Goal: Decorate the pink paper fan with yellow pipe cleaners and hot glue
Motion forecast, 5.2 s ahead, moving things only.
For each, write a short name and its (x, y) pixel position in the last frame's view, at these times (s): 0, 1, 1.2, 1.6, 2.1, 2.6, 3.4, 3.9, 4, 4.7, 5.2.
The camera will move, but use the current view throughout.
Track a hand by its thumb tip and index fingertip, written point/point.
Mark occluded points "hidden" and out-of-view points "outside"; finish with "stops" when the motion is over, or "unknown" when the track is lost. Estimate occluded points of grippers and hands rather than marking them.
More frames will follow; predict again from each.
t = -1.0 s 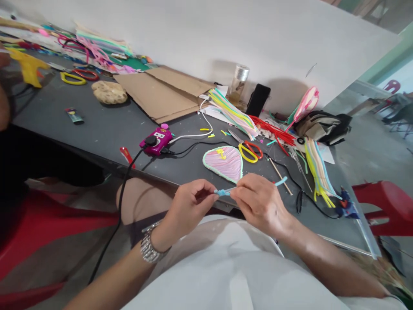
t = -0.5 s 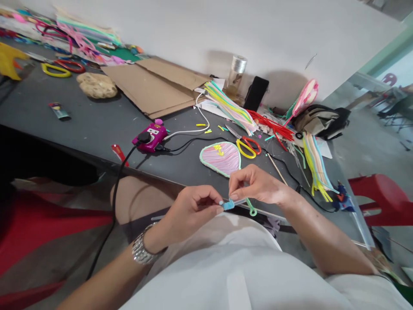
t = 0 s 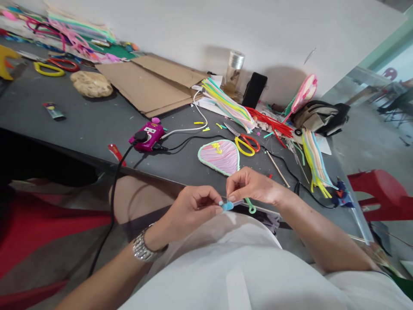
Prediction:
light blue pipe cleaner: (227, 207) (221, 187) (222, 187) (223, 189) (221, 189) (222, 191) (226, 194) (230, 196) (230, 196) (227, 192) (223, 193)
short translucent stick: hidden (232, 183) (232, 184) hidden hidden hidden (237, 191) (240, 193) (240, 193) hidden hidden
left hand: (225, 208)/(220, 211) (220, 190)/(213, 193) (223, 190)/(214, 192) (223, 191)/(215, 194) (223, 191)/(215, 194) (224, 192)/(216, 195) (224, 196)/(218, 199) (227, 200)/(221, 202) (228, 199)/(221, 202) (224, 195)/(218, 198) (224, 195)/(217, 197)
right hand: (228, 202)/(230, 200) (228, 193)/(224, 185) (228, 190)/(224, 184) (228, 188)/(226, 190) (228, 189)/(225, 189) (231, 189)/(227, 191) (236, 190)/(230, 191) (239, 186)/(237, 191) (238, 186)/(237, 191) (237, 192)/(231, 193) (239, 195)/(225, 196)

